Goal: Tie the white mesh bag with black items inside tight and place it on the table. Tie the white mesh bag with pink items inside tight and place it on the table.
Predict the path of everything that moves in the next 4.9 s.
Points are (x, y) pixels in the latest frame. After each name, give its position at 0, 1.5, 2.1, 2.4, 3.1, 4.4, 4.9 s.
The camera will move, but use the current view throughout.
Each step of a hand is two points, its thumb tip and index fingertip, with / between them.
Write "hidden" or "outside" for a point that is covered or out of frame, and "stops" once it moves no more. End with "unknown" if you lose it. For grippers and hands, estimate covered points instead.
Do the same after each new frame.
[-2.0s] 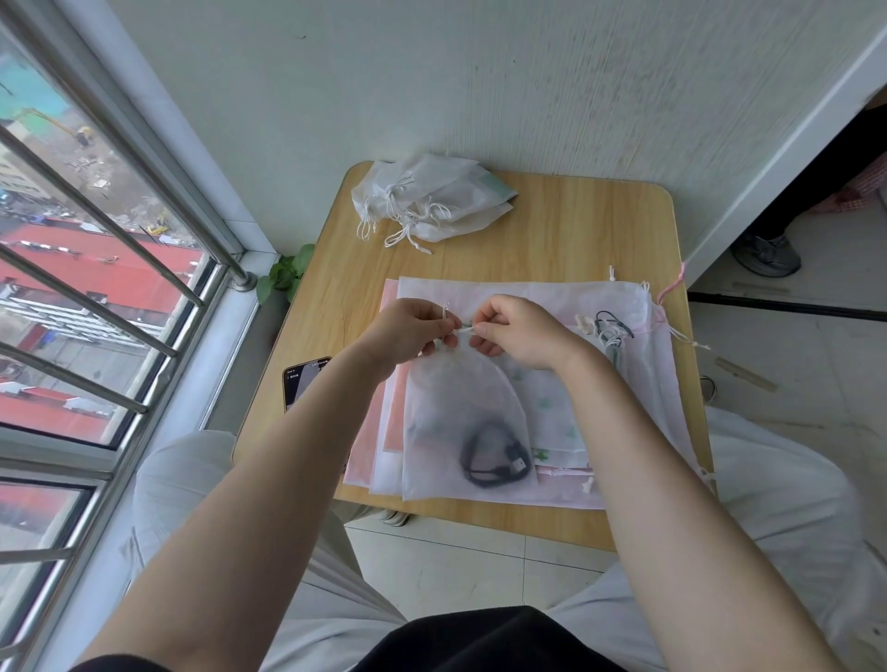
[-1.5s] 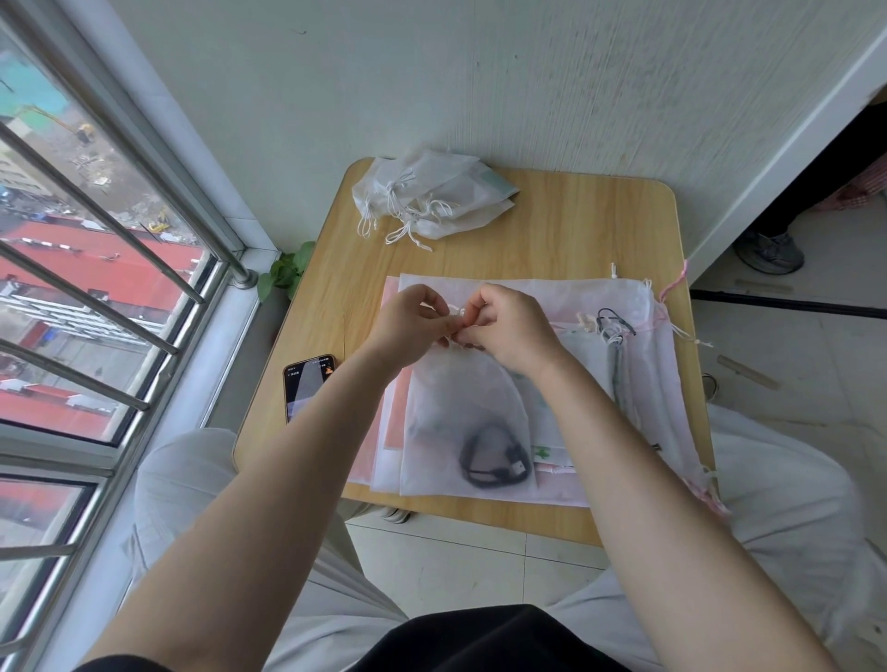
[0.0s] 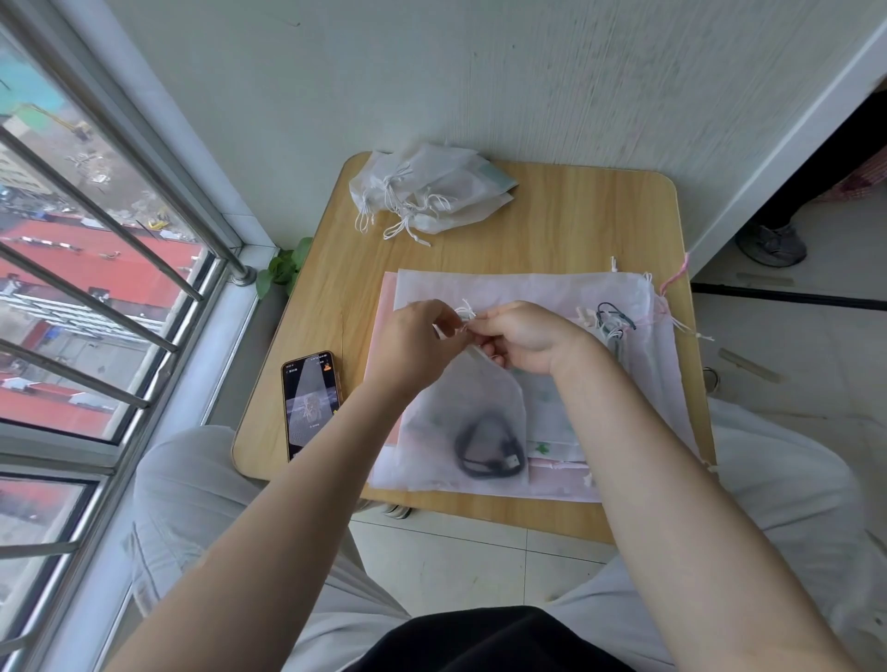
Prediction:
white mesh bag with black items: (466, 413) (480, 357) (475, 183) stops
white mesh bag with pink items: hidden (511, 384) (511, 384) (518, 374) (460, 388) (456, 410) (460, 415)
left hand: (467, 332)/(457, 330) (449, 279)/(437, 277) (453, 276)/(454, 276) (496, 344)/(488, 321) (423, 355)/(417, 349) (361, 312)/(370, 313) (379, 318)/(384, 335)
right hand: (467, 330)/(465, 336) (497, 316)/(494, 318) (495, 276)/(494, 284) (521, 326)/(501, 319) (444, 308)/(441, 283) (528, 285)/(531, 300) (537, 281)/(539, 293)

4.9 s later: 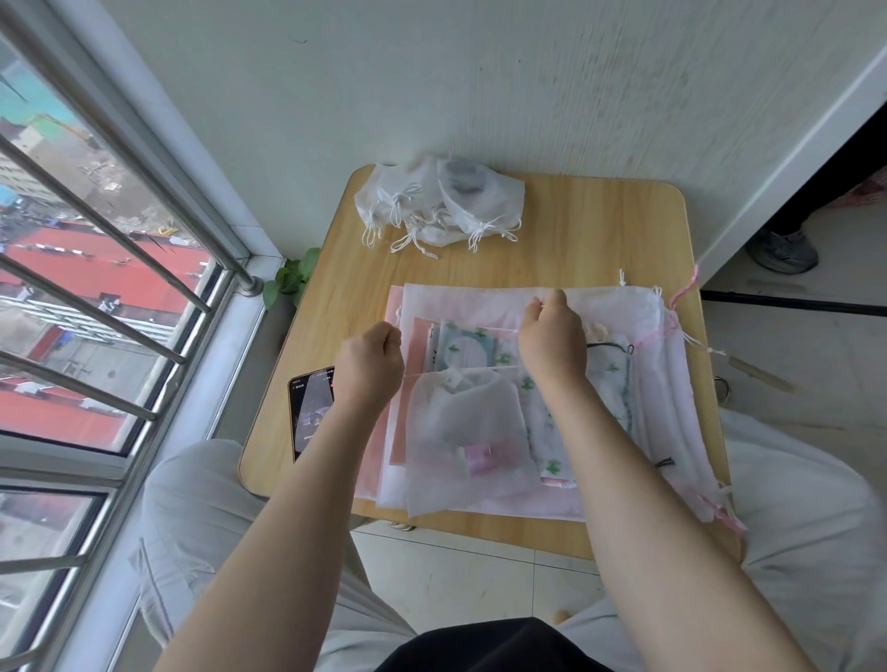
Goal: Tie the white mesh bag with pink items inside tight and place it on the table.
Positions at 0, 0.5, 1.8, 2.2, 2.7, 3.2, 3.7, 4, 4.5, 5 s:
left hand: (385, 334)/(390, 351) (459, 325)/(450, 349) (437, 275)/(462, 289) (452, 285)/(476, 304) (432, 292)/(447, 319) (403, 289)/(422, 310) (406, 300)/(410, 326) (437, 305)/(427, 343) (430, 319)/(437, 311) (448, 331)/(439, 351)
right hand: (544, 296)/(546, 307) (455, 304)/(468, 317) (472, 332)/(480, 315) (464, 326)/(459, 336) (461, 330)/(462, 336) (520, 291)/(521, 304) (501, 316)/(508, 326) (469, 348)/(511, 355) (475, 368)/(486, 368) (478, 358)/(486, 365)

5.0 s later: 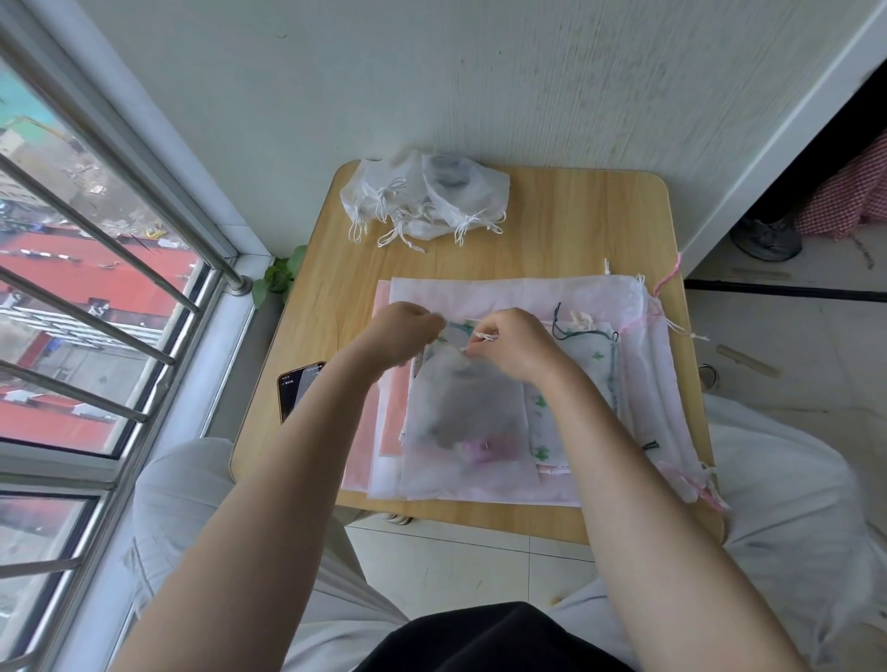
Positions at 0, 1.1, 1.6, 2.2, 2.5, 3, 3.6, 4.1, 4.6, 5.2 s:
white mesh bag with pink items: (464, 420) (471, 421) (466, 428) (449, 438) (447, 435) (449, 433) (446, 424) (450, 424) (449, 423) (455, 418)
left hand: (435, 323)/(426, 343) (455, 325)/(468, 342) (451, 332)/(448, 354) (467, 344)/(453, 340) (461, 342)/(456, 354) (462, 350)/(457, 357) (466, 343)/(447, 333) (476, 335)/(463, 336) (440, 329)/(432, 353) (461, 333)/(448, 337)
right hand: (465, 349)/(474, 356) (491, 293)/(477, 263) (476, 334)/(476, 333) (468, 365)/(474, 349) (466, 351)/(471, 342) (474, 345)/(463, 343) (475, 343)/(475, 352) (472, 343)/(470, 347) (490, 339)/(497, 352) (487, 317)/(495, 321)

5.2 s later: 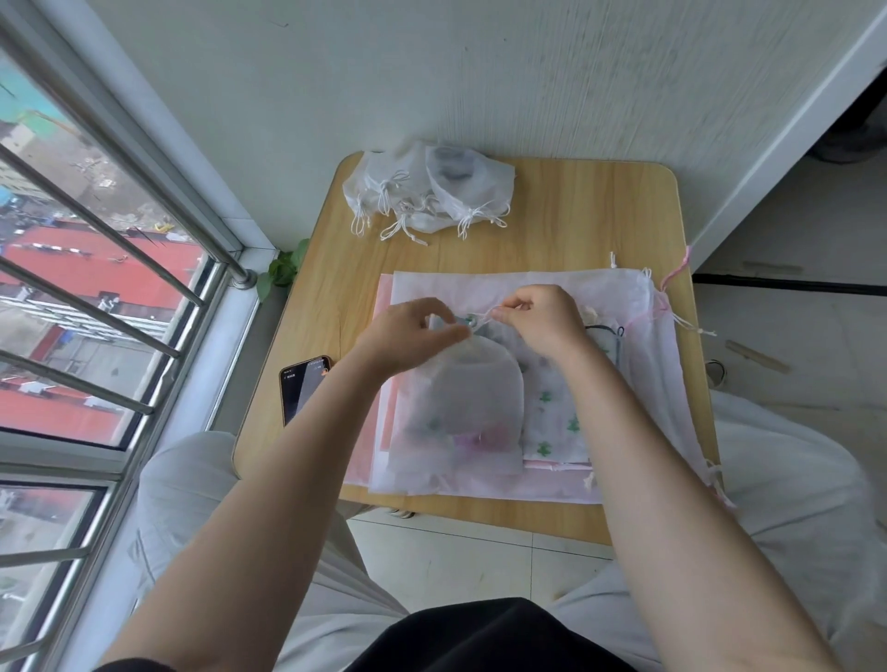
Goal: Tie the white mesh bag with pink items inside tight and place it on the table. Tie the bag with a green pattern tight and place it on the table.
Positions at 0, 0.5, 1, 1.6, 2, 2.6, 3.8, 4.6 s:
white mesh bag with pink items: (457, 413) (487, 302) (460, 182) stops
green-patterned drawstring bag: (538, 396) (538, 396) (538, 396) (533, 370) (496, 398) (458, 419) (466, 429) (463, 446)
left hand: (463, 327)/(450, 332) (450, 240)/(436, 251) (458, 267)/(457, 271) (473, 309)/(475, 313) (479, 328)/(456, 328) (426, 289)/(404, 323) (372, 296)/(387, 303) (446, 190)/(459, 182)
right hand: (490, 311)/(498, 316) (511, 256)/(515, 272) (520, 268)/(516, 277) (554, 307)/(531, 299) (481, 300)/(471, 304) (473, 314)/(466, 314) (559, 281)/(569, 293) (424, 327)/(433, 328)

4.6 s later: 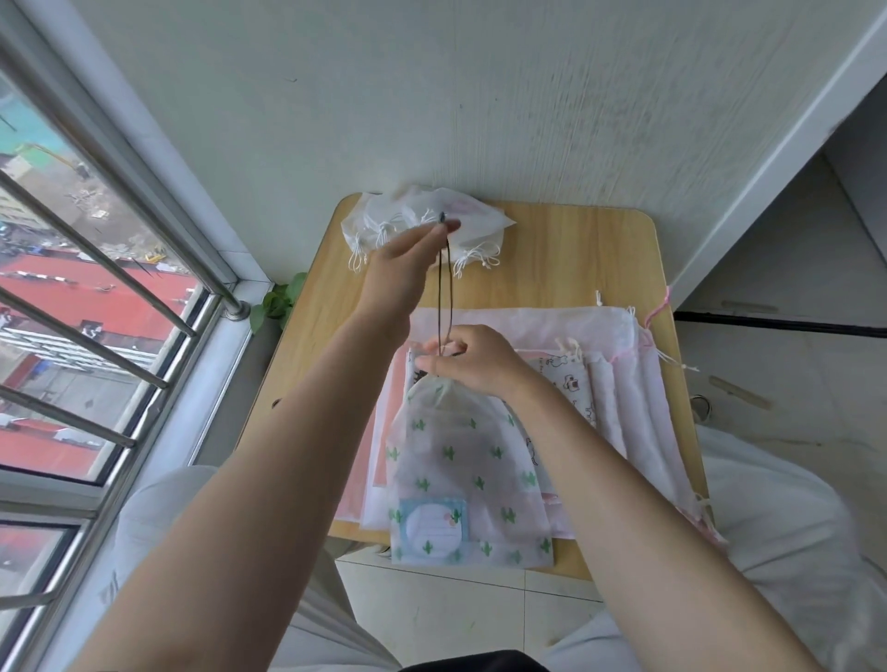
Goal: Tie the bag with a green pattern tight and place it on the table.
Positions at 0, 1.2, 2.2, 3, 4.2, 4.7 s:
green-patterned drawstring bag: (466, 472) (473, 462) (474, 471) (476, 464) stops
left hand: (443, 231)/(455, 225) (452, 327)/(462, 345) (460, 336)/(469, 363) (456, 365)/(463, 344) (450, 335)/(449, 345) (425, 317)/(438, 328)
right hand: (420, 360)/(428, 361) (467, 357)/(481, 368) (467, 338)/(467, 353) (472, 350)/(461, 342) (476, 332)/(486, 345) (499, 295)/(509, 313)

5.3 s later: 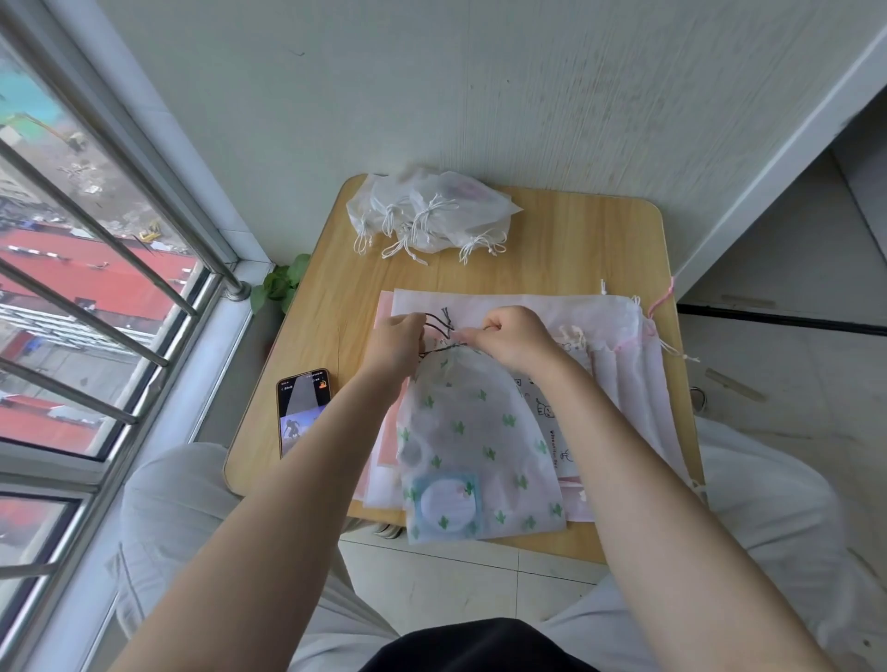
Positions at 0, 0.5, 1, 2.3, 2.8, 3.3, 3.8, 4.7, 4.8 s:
left hand: (420, 324)/(413, 337) (426, 308)/(431, 284) (441, 321)/(424, 344) (444, 325)/(453, 341) (461, 333)/(459, 324) (466, 331)/(452, 338) (458, 350)/(460, 338) (457, 338)/(445, 351) (451, 333)/(442, 349)
right hand: (457, 331)/(499, 335) (462, 345)/(482, 355) (456, 334)/(476, 340) (461, 342)/(453, 329) (461, 349)/(471, 329) (465, 341)/(469, 333) (474, 332)/(464, 338) (469, 352)/(456, 348) (469, 347)/(461, 344)

